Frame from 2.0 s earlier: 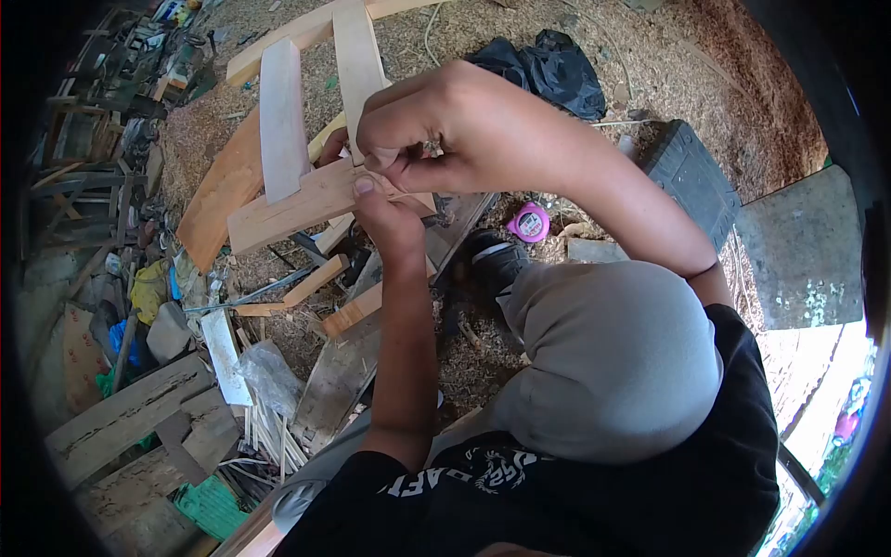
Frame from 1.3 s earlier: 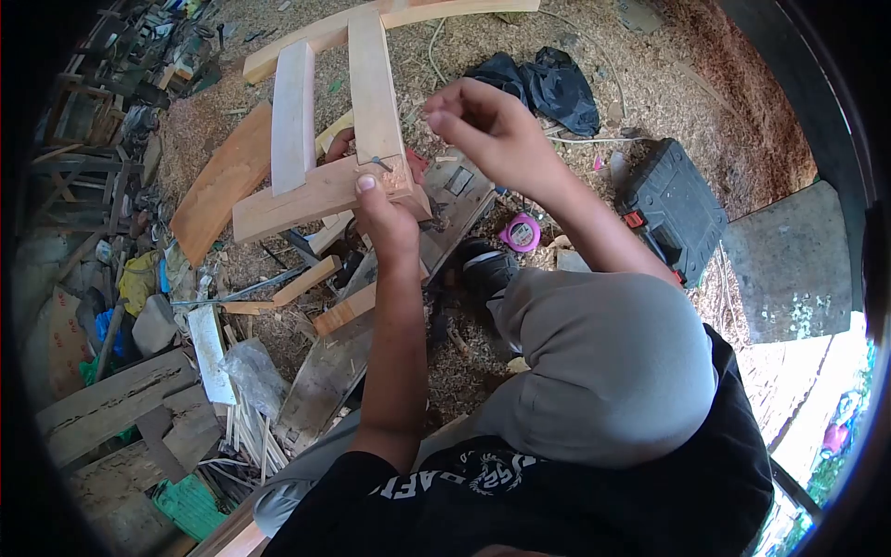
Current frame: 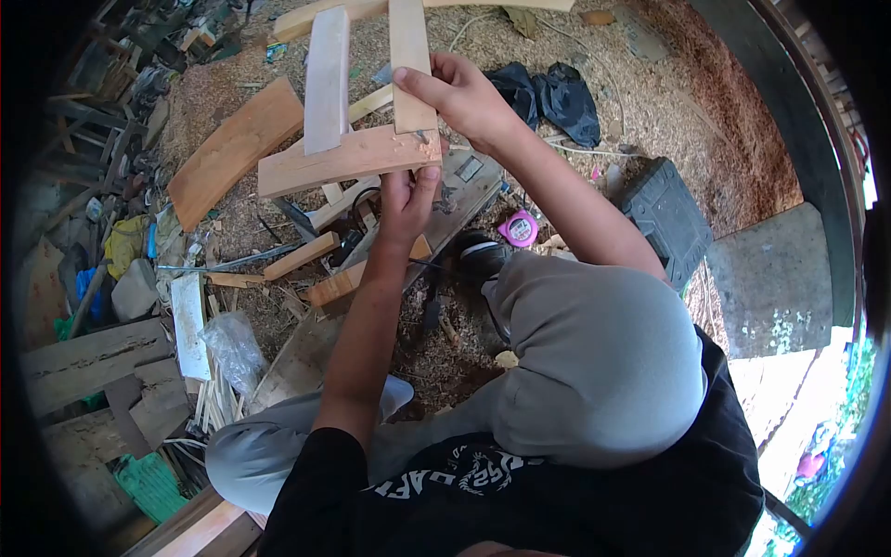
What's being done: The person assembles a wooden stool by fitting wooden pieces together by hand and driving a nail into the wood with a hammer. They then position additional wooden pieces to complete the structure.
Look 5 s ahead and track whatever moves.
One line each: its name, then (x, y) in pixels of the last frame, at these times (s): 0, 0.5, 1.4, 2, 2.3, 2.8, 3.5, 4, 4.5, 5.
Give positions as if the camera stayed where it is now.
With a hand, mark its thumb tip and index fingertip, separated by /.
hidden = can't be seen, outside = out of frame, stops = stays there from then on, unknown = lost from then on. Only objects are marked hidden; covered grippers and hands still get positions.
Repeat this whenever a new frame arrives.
wooden stool side frame with curved rail: (369, 86) (375, 81) (377, 79) (375, 73) (373, 73) (380, 70) (388, 62) (372, 71) (374, 81) (382, 91)
left hand: (430, 165)/(435, 142) (427, 163)/(436, 142) (440, 163)/(440, 145) (441, 161)/(436, 135) (439, 159)/(436, 137) (356, 220)/(337, 179) (436, 166)/(412, 72) (422, 177)/(384, 126) (418, 178)/(382, 133) (429, 185)/(390, 142)
right hand: (395, 73)/(398, 81) (401, 72)/(404, 83) (406, 73)/(410, 85) (404, 69)/(404, 78) (405, 73)/(405, 85) (410, 66)/(406, 73) (414, 59)/(408, 68) (403, 74)/(400, 79) (406, 74)/(398, 82) (437, 81)/(419, 92)

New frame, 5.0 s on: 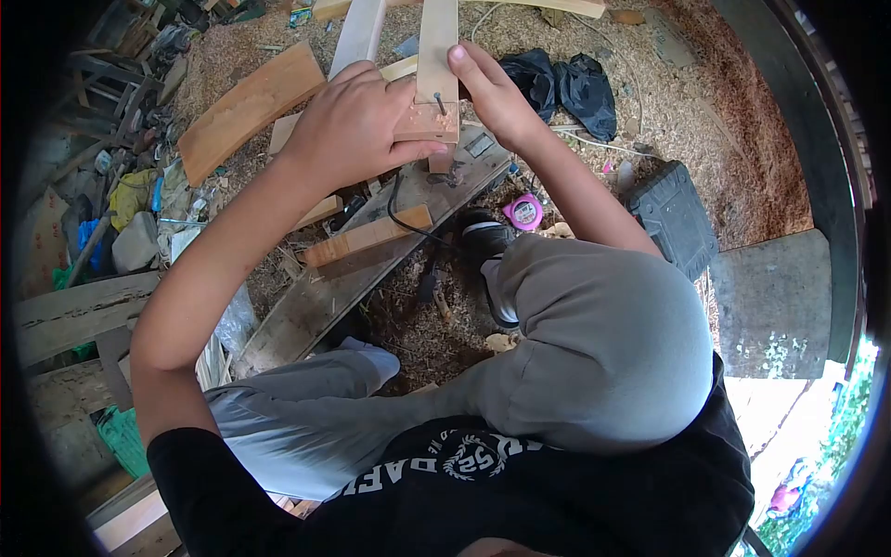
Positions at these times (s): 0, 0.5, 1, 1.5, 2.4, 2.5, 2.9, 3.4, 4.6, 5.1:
wooden stool side frame with curved rail: (397, 53) (390, 49) (383, 43) (162, 163) (166, 339) (166, 341) (169, 341) (166, 330) (161, 320) (162, 340)
short wooden crosspiece: (441, 159) (435, 158) (430, 152) (257, 230) (250, 362) (250, 363) (254, 359) (229, 344) (228, 339) (233, 365)
dark ball-peen hammer: (297, 175) (297, 175) (297, 175) (297, 175) (297, 175) (297, 175) (297, 175) (297, 175) (284, 171) (265, 202)
left hand: (434, 148)/(399, 102) (420, 147)/(389, 97) (407, 129)/(384, 84) (204, 221)/(150, 181) (219, 372)/(191, 363) (221, 373)/(191, 364) (221, 372)/(194, 366) (223, 369)/(193, 359) (222, 376)/(189, 358) (220, 381)/(192, 370)
right hand: (452, 48)/(435, 59) (447, 153)/(430, 103) (421, 135)/(416, 97) (230, 203)/(211, 169) (229, 361)/(212, 342) (229, 362)/(211, 340) (232, 361)/(216, 334) (233, 360)/(218, 337) (302, 187)/(305, 175) (254, 188)/(258, 182)

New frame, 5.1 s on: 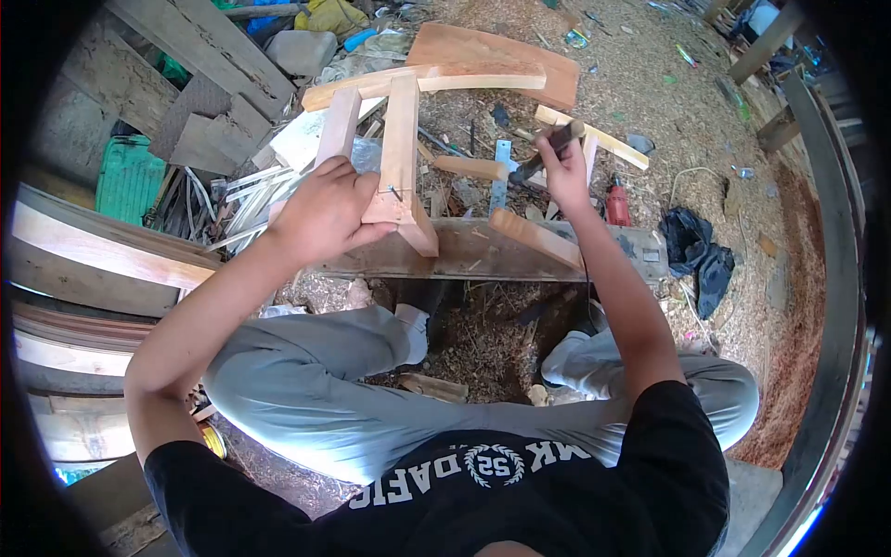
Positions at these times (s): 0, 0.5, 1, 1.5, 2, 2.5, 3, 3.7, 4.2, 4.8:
wooden stool side frame with curved rail: (368, 136) (364, 152) (359, 160) (370, 159) (374, 150) (364, 150) (374, 151) (360, 157) (352, 161) (359, 164)
short wooden crosspiece: (419, 233) (412, 256) (407, 260) (417, 265) (424, 254) (415, 253) (419, 251) (414, 256) (409, 252) (417, 255)
dark ball-peen hammer: (544, 155) (543, 228) (503, 266) (514, 285) (529, 312) stops
left hand: (384, 230)/(363, 192) (384, 233)/(362, 198) (378, 235)/(357, 203) (387, 242)/(369, 206) (396, 235)/(372, 201) (388, 235)/(367, 197) (293, 162)/(285, 156) (380, 204)/(372, 172) (376, 206)/(367, 173) (371, 209)/(371, 176)
right hand: (546, 138)/(549, 137) (561, 152)/(562, 170) (537, 276)/(517, 286) (425, 180)/(397, 191) (399, 169)/(397, 169) (392, 169)/(391, 160) (408, 164)/(404, 159) (402, 169)/(397, 167) (409, 229)/(405, 207) (399, 236)/(401, 198)

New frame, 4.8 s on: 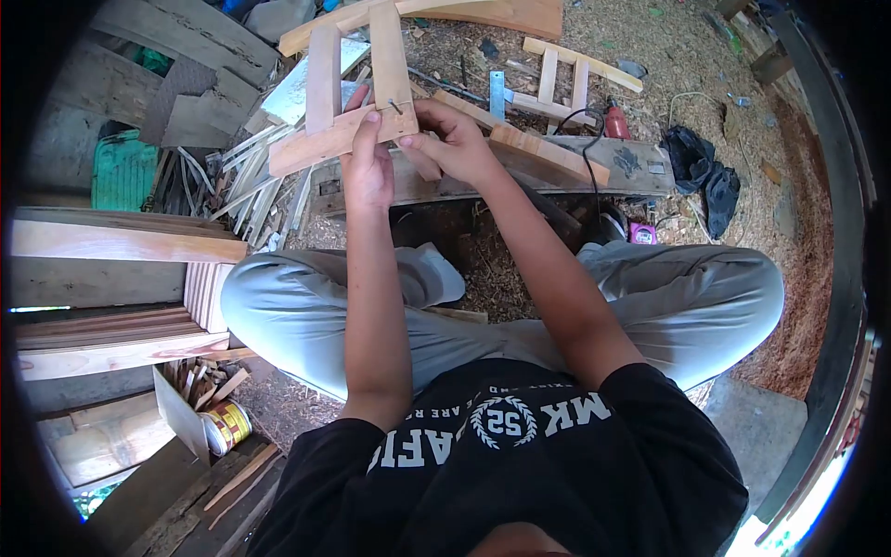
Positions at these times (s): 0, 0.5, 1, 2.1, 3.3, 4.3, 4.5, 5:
short wooden crosspiece: (422, 160) (426, 160) (424, 135) (415, 156) (416, 156) (421, 151) stops
right hand: (402, 142)/(400, 108) (401, 144)/(400, 111) (400, 142)/(398, 112) (404, 136)/(404, 105) (398, 140)/(402, 107) (416, 111)/(402, 104) stops

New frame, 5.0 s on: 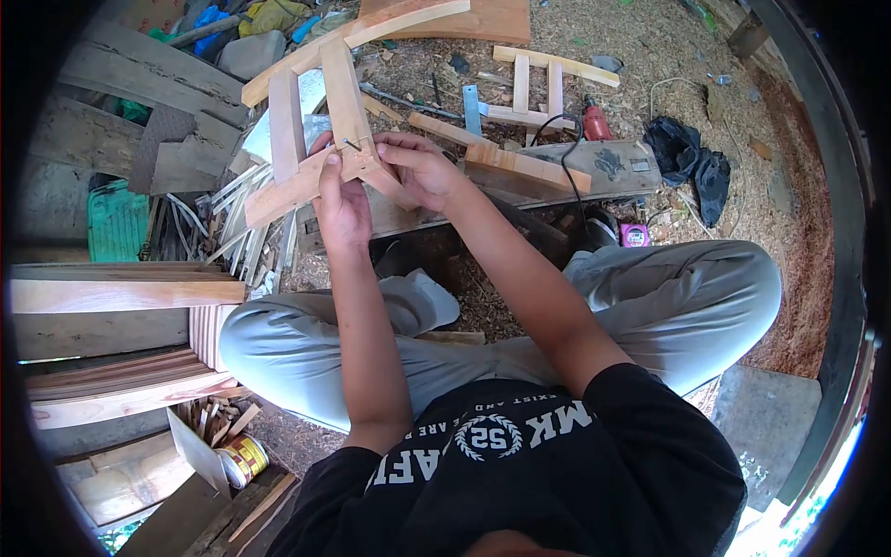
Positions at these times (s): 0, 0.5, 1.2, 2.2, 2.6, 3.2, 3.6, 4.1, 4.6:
wooden stool side frame with curved rail: (315, 111) (316, 110) (315, 110) (309, 118) (301, 120) (292, 129) stops
short wooden crosspiece: (390, 187) (390, 186) (386, 178) (384, 189) (376, 195) (367, 202) stops
dark ball-peen hammer: (517, 214) (517, 214) (517, 214) (517, 214) (469, 200) (386, 128) (338, 159) (338, 153) (335, 171)
right hand: (379, 149)/(366, 144) (381, 148)/(367, 141) (378, 171)/(380, 142) (417, 171)/(427, 150) (490, 215)/(496, 193) (462, 166)/(463, 157) (430, 174)/(435, 210) (432, 172)/(452, 169) (424, 178)/(458, 165)

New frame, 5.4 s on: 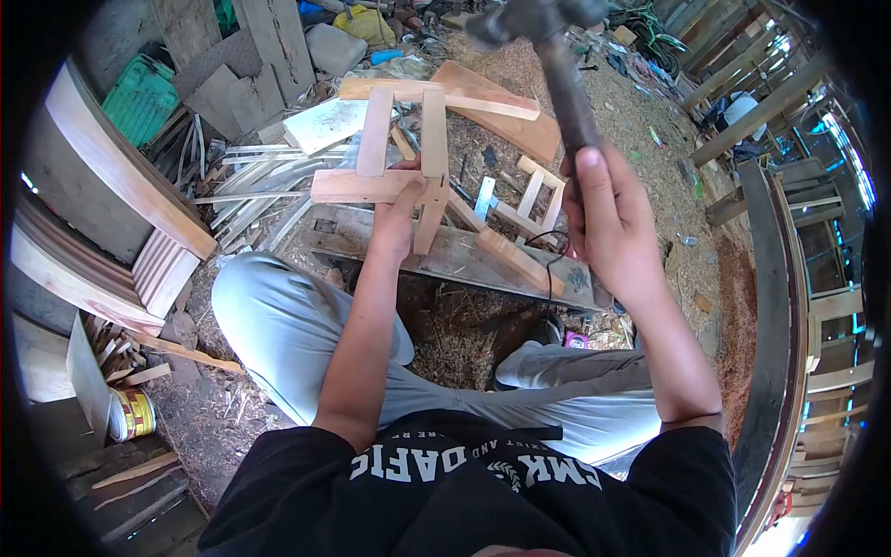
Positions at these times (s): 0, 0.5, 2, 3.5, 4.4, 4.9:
wooden stool side frame with curved rail: (404, 136) (404, 138) (410, 140) (430, 141) stops
short wooden crosspiece: (429, 228) (428, 230) (431, 229) (453, 221) (459, 210) (460, 211)
dark ball-peen hammer: (568, 100) (597, 94) (508, 215) hidden hidden hidden
right hand: (576, 157)/(567, 183) (596, 143)/(578, 170) (499, 245)/(496, 264) (450, 198)/(443, 189) (441, 217)/(447, 193) (441, 215)/(449, 189)

